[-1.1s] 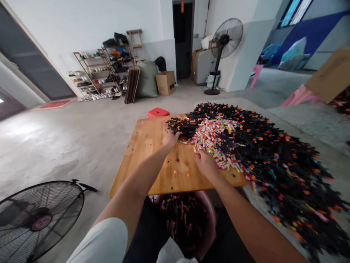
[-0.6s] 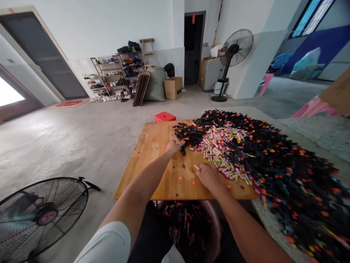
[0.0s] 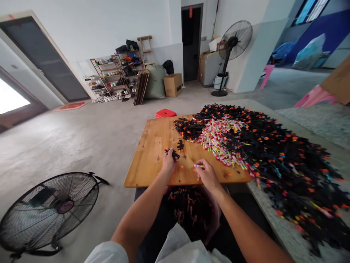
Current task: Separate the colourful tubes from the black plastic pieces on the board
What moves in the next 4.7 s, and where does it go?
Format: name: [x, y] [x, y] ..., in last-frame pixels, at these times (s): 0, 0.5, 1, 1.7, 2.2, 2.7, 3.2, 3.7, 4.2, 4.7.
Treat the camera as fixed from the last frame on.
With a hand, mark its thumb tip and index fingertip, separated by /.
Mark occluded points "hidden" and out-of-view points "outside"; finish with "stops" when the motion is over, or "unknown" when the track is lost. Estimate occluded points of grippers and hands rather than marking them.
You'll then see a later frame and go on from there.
black plastic piece with orange tip: [173, 154] [187, 165] [186, 166] [187, 173] hidden hidden hidden hidden hidden hidden
small colourful tube: [199, 167] [203, 176] [203, 178] [204, 181] hidden hidden hidden hidden hidden hidden
black plastic piece with orange tip: [180, 145] [180, 145] [180, 145] [180, 145] [181, 144] [178, 151] [175, 160] [180, 161] [187, 170] [188, 170]
small colourful tube: hidden hidden hidden hidden hidden hidden hidden [190, 156] [194, 163] [198, 168]
left hand: [174, 147]/[175, 152] [184, 156]/[189, 163] [184, 157]/[189, 165] [185, 164]/[190, 168] [182, 144]/[178, 145] unknown
right hand: [195, 166]/[197, 166] [200, 176]/[200, 174] [200, 177]/[200, 175] [202, 180]/[202, 180] [205, 212]/[203, 214] [191, 143]/[191, 143] [193, 145]/[191, 144] [191, 156]/[191, 156] [195, 162]/[192, 162] [199, 170]/[194, 167]

